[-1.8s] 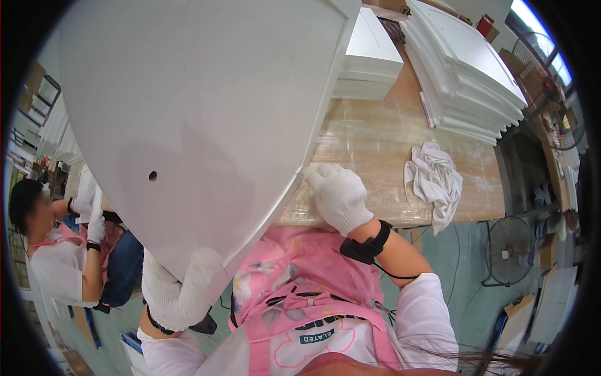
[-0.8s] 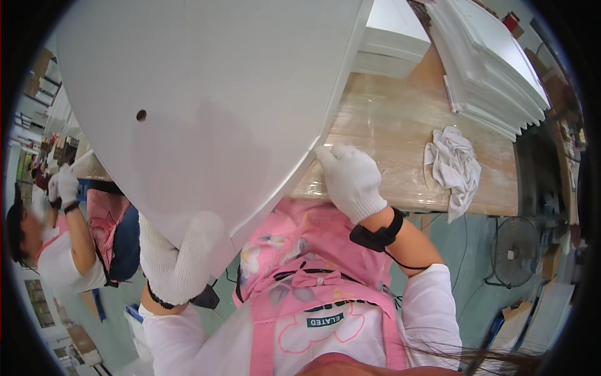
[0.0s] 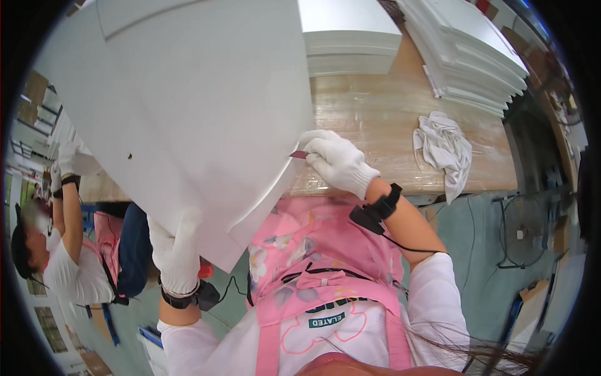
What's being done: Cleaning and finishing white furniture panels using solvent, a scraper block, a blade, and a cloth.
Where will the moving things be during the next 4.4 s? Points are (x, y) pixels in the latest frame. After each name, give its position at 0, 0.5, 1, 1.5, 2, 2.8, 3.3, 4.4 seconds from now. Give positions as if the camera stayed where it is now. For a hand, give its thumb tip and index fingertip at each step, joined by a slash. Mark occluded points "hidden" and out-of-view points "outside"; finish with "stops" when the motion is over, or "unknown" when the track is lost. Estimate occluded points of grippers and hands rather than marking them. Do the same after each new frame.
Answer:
white cabinet door panel: (197, 113) (198, 104) (210, 120) (290, 146) (315, 168) (324, 166) (326, 183) (323, 182)
thin metal blade: (299, 154) (291, 163) (330, 145) (391, 158) (404, 173) (373, 208) hidden (406, 106)
left hand: (189, 210)/(168, 186) (188, 210)/(170, 187) (167, 201)/(161, 180) (201, 193)/(205, 182) (224, 197)/(238, 180) (279, 213)/(280, 195) (250, 191)/(259, 181) (213, 171)/(215, 167)
right hand: (312, 157)/(304, 151) (303, 160)/(301, 159) (340, 150)/(329, 146) (391, 147)/(382, 153) (403, 173)/(399, 173) (375, 201)/(368, 203) (414, 114)/(408, 116) (182, 145)/(182, 140)

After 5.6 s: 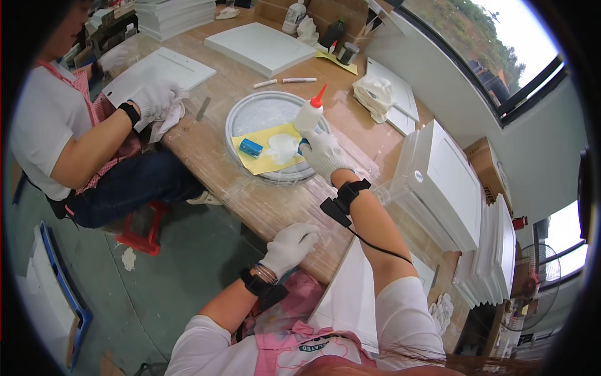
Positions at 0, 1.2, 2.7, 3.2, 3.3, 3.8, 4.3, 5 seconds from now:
white cabinet door panel: (355, 291) (355, 291) (355, 291) (364, 286) (360, 284) (352, 288) (342, 289) hidden
blue scraper block: (303, 147) (302, 151) hidden (468, 302) (455, 299) (442, 292) (437, 294) (433, 287)
left hand: (314, 236)/(315, 233) (312, 237)/(313, 232) (363, 258)/(361, 243) (334, 283)/(332, 269) (326, 276)/(325, 262) (326, 266)/(330, 242) (315, 270)/(331, 250) unknown

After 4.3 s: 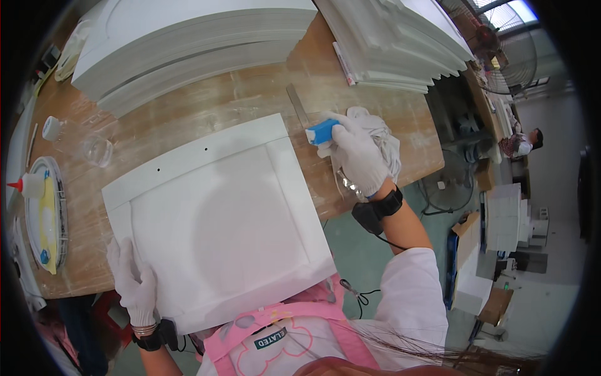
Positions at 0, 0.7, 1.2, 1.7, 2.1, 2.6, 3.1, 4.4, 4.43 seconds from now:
white cabinet door panel: (216, 221) hidden hidden (218, 224) (219, 224) (224, 229) stops
blue scraper block: (322, 132) (298, 130) (301, 134) (300, 132) (287, 140) (270, 143) (270, 145) (254, 149) (248, 151)
right hand: (334, 130)/(319, 119) (306, 137)/(299, 113) (308, 141)/(301, 118) (307, 139)/(300, 116) (302, 149)/(286, 125) (289, 152)/(263, 134) (281, 151)/(263, 139) (266, 157)/(248, 140) (260, 159)/(243, 141)

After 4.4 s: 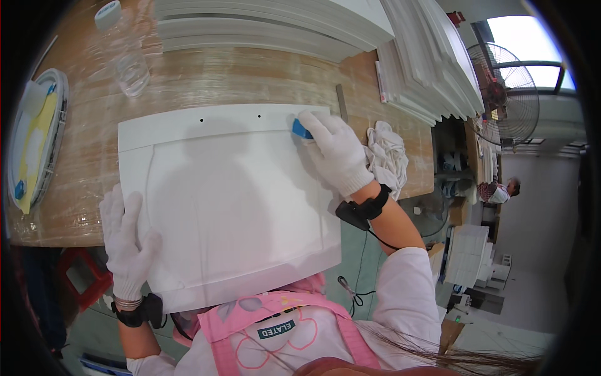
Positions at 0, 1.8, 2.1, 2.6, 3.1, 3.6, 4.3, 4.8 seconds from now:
white cabinet door panel: (232, 204) (206, 211) (209, 212) (223, 211) (230, 207) (230, 204) (229, 204) (231, 210)
blue scraper block: (300, 129) (187, 137) (161, 145) (200, 141) (236, 138) (320, 128) (295, 127) (349, 119)
left hand: (142, 234)/(132, 194) (154, 239)/(138, 203) (154, 239)/(139, 202) (148, 238)/(135, 202) (147, 236)/(135, 202) (143, 235)/(132, 201) (144, 234)/(134, 200) (143, 240)/(134, 207)
right hand: (308, 140)/(300, 119) (193, 151)/(180, 125) (168, 150)/(154, 130) (210, 147)/(201, 128) (244, 147)/(237, 126) (331, 138)/(325, 114) (305, 139)/(297, 115) (359, 124)/(349, 110)

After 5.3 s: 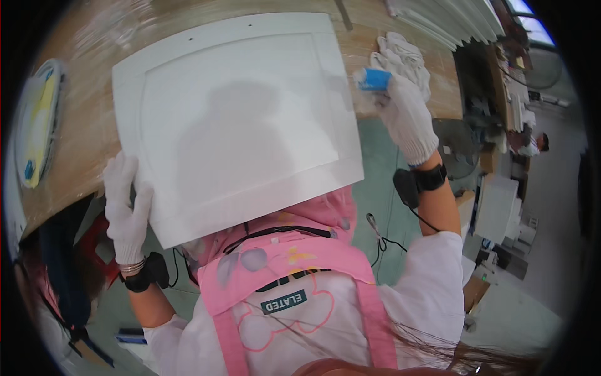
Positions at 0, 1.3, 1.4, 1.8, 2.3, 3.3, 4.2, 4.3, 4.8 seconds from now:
white cabinet door panel: (237, 122) (232, 106) (233, 106) (232, 103) (232, 104) (231, 101) (231, 95) (232, 94) (236, 90)
blue scraper block: (374, 80) (185, 208) (185, 211) (184, 213) (180, 207) (139, 232) (120, 195) (118, 189) (108, 161)
left hand: (140, 189)/(132, 159) (170, 217)/(168, 196) (171, 216)/(170, 195) (170, 217)/(171, 196) (171, 217)/(173, 198) (176, 230)/(184, 214) (174, 231)/(182, 215) (174, 230)/(182, 212) (143, 202)/(141, 183)
right hand: (382, 86)/(374, 80) (209, 207)/(181, 196) (210, 210)/(181, 201) (209, 210)/(181, 204) (204, 203)/(179, 196) (163, 221)/(133, 216) (161, 221)/(133, 221) (162, 215)/(133, 215) (123, 139)/(123, 157)

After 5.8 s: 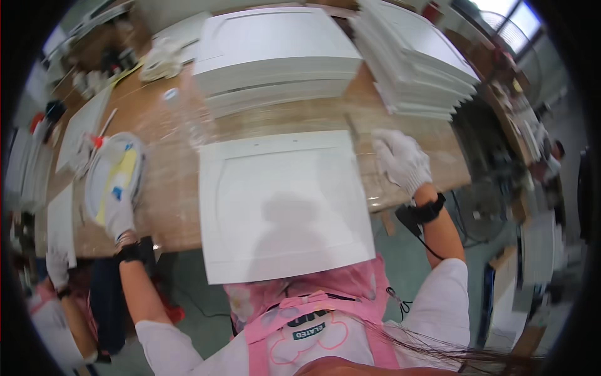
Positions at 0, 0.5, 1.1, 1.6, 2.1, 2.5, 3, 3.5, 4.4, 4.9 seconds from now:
white cabinet door panel: (284, 202) (284, 202) (286, 208) (282, 207) (281, 208) (282, 207) (281, 209) (299, 209) (291, 174) (301, 190)
crumpled white cloth: (393, 158) (400, 167) (331, 153) (332, 156) (287, 167) (239, 183) (307, 202) (422, 236) (389, 230) (394, 233)
left hand: (123, 191)/(115, 194) (159, 210)/(150, 202) (212, 250)/(198, 228) (214, 250)/(201, 225) (219, 250)/(202, 228) (225, 253)/(211, 228) (208, 255)/(196, 230) (211, 236)/(210, 214) (157, 171)/(169, 155) (219, 185)/(216, 174)
right hand: (380, 143)/(377, 136) (391, 159)/(395, 145) (325, 157)/(319, 148) (318, 158)/(311, 150) (270, 149)/(262, 142) (224, 182)/(220, 166) (288, 202)/(278, 193) (438, 215)/(432, 215) (394, 212)/(382, 201) (402, 208)/(392, 202)

